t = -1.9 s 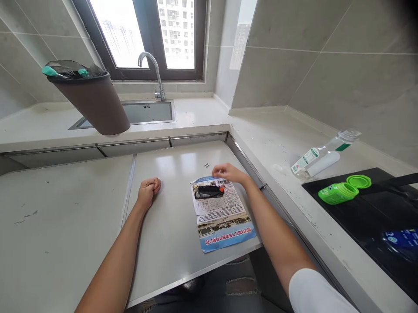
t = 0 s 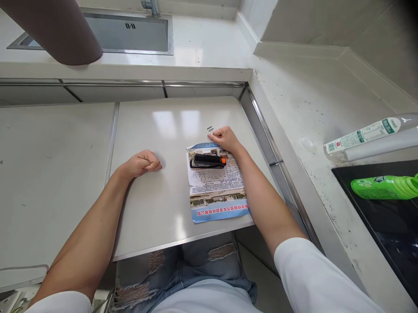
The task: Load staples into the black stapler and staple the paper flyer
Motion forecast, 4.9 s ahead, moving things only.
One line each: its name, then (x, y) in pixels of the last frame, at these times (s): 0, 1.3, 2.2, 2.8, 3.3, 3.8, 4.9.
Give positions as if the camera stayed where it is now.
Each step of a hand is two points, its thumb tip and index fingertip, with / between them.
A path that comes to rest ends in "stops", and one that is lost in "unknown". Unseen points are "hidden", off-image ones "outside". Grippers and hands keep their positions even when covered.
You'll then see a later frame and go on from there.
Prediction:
black stapler with orange button: (208, 160) (208, 160) (208, 160) (208, 160) (208, 160) (208, 160) (127, 170)
left hand: (151, 170)/(142, 166) (90, 137)/(92, 152) (62, 138)/(73, 155) (69, 134)/(78, 152) (74, 133)/(81, 152) (76, 133)/(82, 152) (81, 131)/(88, 153)
right hand: (210, 136)/(224, 138) (185, 144)/(178, 132) (194, 133)/(191, 134) (215, 132)/(212, 132) (214, 132)/(212, 132) (214, 132)/(211, 132) (142, 181)/(139, 164)

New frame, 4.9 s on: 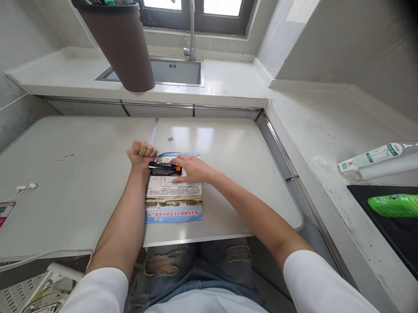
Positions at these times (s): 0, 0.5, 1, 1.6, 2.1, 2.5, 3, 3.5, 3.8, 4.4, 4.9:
black stapler with orange button: (165, 169) (196, 166) (198, 161) (204, 157) (203, 159) (203, 159) (203, 159) (203, 160) (202, 159) (200, 158) (201, 154)
blue and white paper flyer: (174, 187) (204, 183) stops
left hand: (139, 136)/(137, 153) (175, 158)/(170, 160) (184, 158)/(187, 160) (198, 168)/(194, 160) (197, 168)/(193, 163) (195, 168)/(187, 164) (195, 169)/(186, 163) (194, 169)/(185, 163) (195, 168)/(184, 163) (191, 152)/(190, 153) (188, 146)/(192, 152)
right hand: (174, 179)/(173, 165) (205, 173)/(204, 167) (205, 165)/(205, 159) (210, 161)/(209, 156) (210, 164)/(208, 158) (217, 152)/(215, 153) (219, 151)/(224, 161) (218, 154)/(230, 158) (216, 152)/(226, 158) (207, 160)/(203, 159) (207, 159)/(199, 155)

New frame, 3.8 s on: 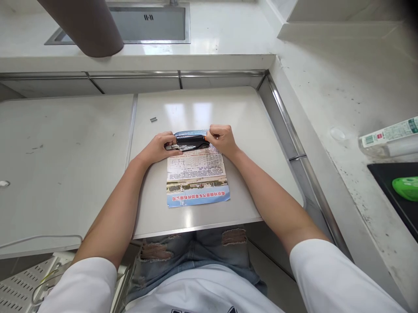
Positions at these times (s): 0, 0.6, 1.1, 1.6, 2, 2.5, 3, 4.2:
black stapler with orange button: (192, 142) (189, 141) (190, 136) (191, 136) (196, 132) (198, 147) stops
small metal staple strips: (153, 120) (153, 120) (153, 120) (153, 120) (153, 120) (153, 120) (153, 120) (226, 116)
left hand: (182, 153)/(170, 148) (174, 134)/(174, 135) (170, 128)/(177, 134) (171, 128)/(174, 134) (171, 130)/(171, 129) (174, 133)/(173, 129) (181, 142)/(178, 139) (159, 129)/(161, 127)
right hand: (206, 132)/(218, 139) (196, 143)/(190, 141) (195, 142)/(185, 138) (190, 148)/(184, 139) (201, 138)/(194, 131) (197, 152)/(200, 150) (197, 152)/(182, 141) (223, 123)/(223, 116)

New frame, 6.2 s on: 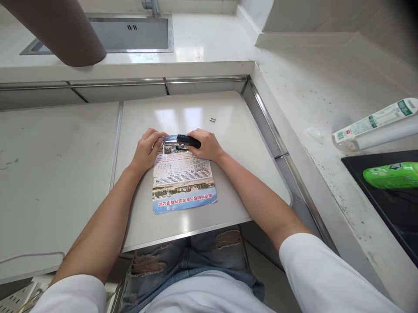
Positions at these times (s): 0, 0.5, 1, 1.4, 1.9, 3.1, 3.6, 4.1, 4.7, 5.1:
black stapler with orange button: (187, 143) (187, 144) (189, 144) (194, 140) (187, 154) (210, 132) (202, 146) (198, 147) stops
blue and white paper flyer: (183, 173) (183, 173) (183, 173) (183, 173) (183, 173) (169, 160) (169, 158) (171, 160) stops
left hand: (163, 139)/(168, 137) (174, 148)/(174, 146) (174, 150)/(176, 147) (167, 145)/(171, 144) (179, 159)/(177, 149) (158, 140)/(157, 131) (162, 141)/(161, 131) (178, 157)/(182, 145) stops
right hand: (188, 146)/(186, 140) (188, 148)/(185, 141) (188, 149)/(186, 141) (189, 145)/(190, 137) (184, 158)/(179, 151) (204, 136)/(205, 128) (193, 155)/(190, 145) (190, 152)/(183, 148) stops

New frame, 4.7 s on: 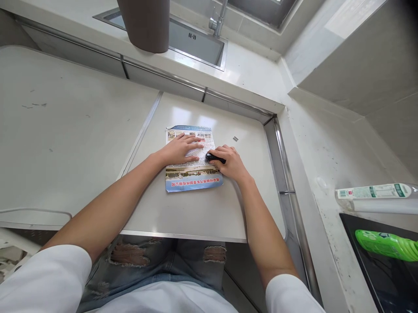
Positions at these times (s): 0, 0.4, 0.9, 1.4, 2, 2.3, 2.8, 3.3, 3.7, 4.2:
black stapler with orange button: (216, 157) (216, 157) (213, 159) (212, 159) (230, 143) (230, 137) (199, 152) (216, 155) (216, 156) (228, 162)
blue and white paper flyer: (192, 160) (193, 160) (192, 160) (192, 160) (193, 162) (194, 162) (198, 164) (217, 171) stops
left hand: (199, 159)/(205, 149) (199, 159)/(205, 149) (199, 159)/(204, 148) (198, 159)/(204, 148) (199, 156)/(198, 157) (198, 146)/(191, 152) (185, 128)/(173, 142) (187, 132)/(173, 142) (184, 142)/(176, 151) (145, 148)/(148, 138)
right hand: (211, 160)/(206, 155) (211, 160)/(206, 155) (212, 161)/(207, 160) (212, 160)/(207, 157) (233, 147)/(233, 142) (230, 143)/(231, 138) (201, 158)/(202, 151) (216, 161)/(223, 158) (217, 162)/(222, 160) (227, 169)/(230, 159)

